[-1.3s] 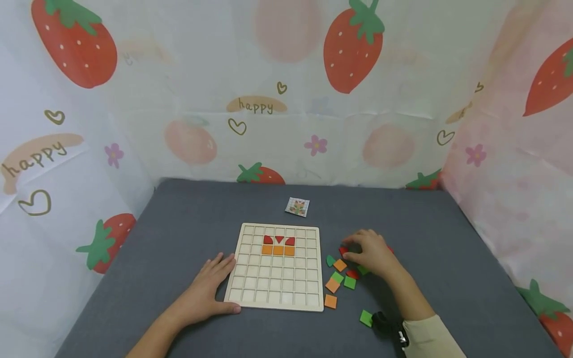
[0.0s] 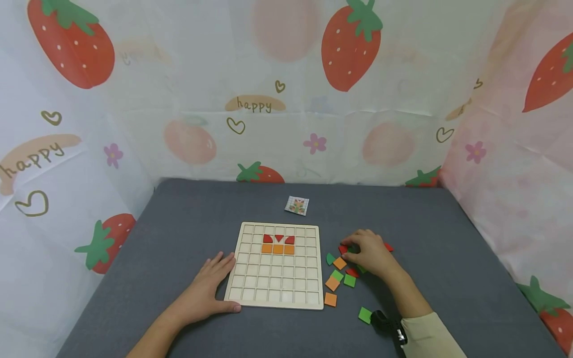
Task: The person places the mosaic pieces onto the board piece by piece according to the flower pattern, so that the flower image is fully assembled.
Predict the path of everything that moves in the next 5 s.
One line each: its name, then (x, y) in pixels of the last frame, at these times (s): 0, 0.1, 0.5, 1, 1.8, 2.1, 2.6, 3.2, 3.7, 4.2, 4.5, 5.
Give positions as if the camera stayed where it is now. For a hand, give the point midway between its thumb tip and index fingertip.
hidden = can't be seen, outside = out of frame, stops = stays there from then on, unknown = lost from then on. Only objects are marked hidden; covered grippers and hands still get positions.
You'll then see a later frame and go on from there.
dark green quarter-circle tile: hidden hidden (350, 252) (350, 252) (343, 245) (323, 244) (287, 250) (266, 258) stops
right hand: (335, 245) (335, 245) (340, 246) (340, 247) (333, 241) (315, 241) (280, 246) (263, 254) stops

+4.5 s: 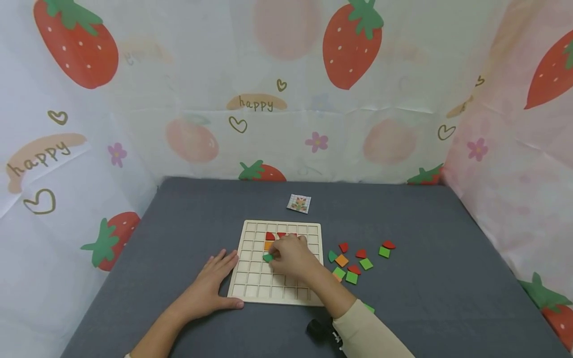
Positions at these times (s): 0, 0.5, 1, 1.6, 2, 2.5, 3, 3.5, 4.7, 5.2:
right hand: (267, 253) (267, 252) (267, 251) (274, 245) (302, 237) (326, 241) (332, 251) stops

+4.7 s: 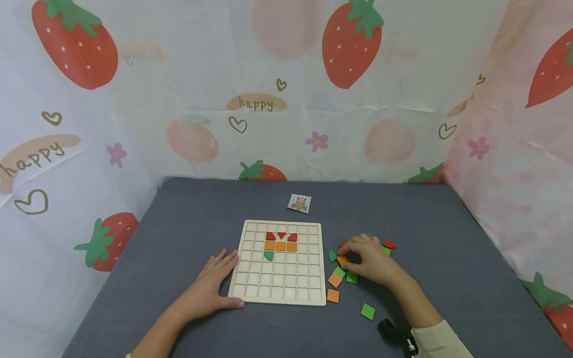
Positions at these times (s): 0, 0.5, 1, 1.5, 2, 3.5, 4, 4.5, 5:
orange square tile: (342, 260) (340, 261) (342, 259) (342, 257) (335, 248) (282, 254) stops
right hand: (332, 255) (331, 255) (333, 255) (332, 252) (326, 244) (277, 249) stops

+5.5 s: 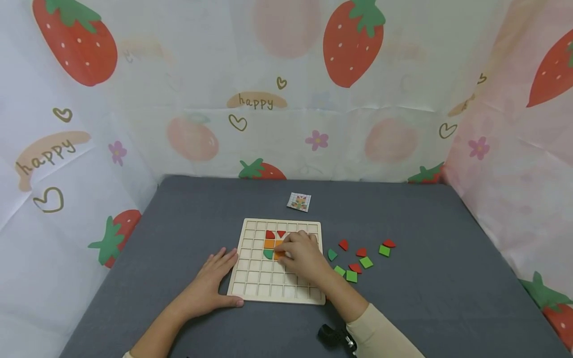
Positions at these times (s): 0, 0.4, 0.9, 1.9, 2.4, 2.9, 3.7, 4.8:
right hand: (273, 250) (273, 251) (274, 250) (313, 237) (323, 242) (324, 248) stops

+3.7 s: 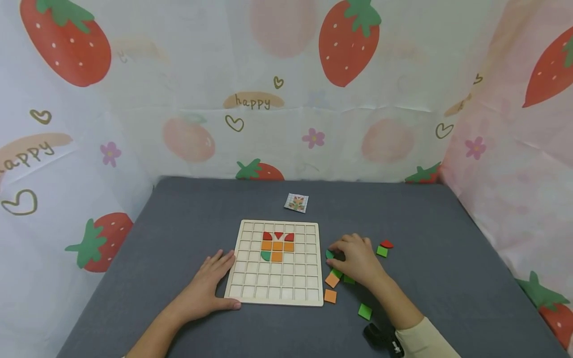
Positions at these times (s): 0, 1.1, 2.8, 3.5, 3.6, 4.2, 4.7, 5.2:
dark green quarter-circle tile: (329, 256) (328, 257) (299, 252) (288, 256) stops
right hand: (321, 252) (321, 252) (294, 247) (283, 251) stops

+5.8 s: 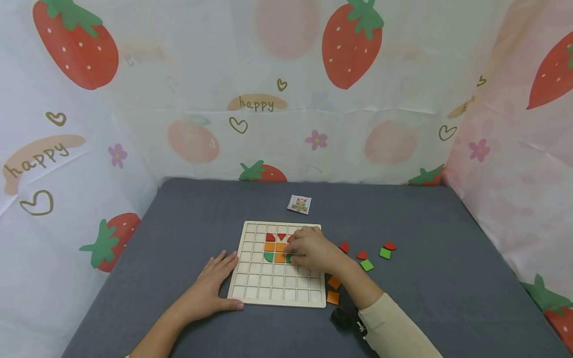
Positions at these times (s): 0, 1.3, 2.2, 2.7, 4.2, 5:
light green square tile: hidden (339, 273) (339, 273) (339, 274) (341, 269) (327, 257)
right hand: (285, 251) (329, 248) (331, 266) (329, 269) (331, 266) (318, 254)

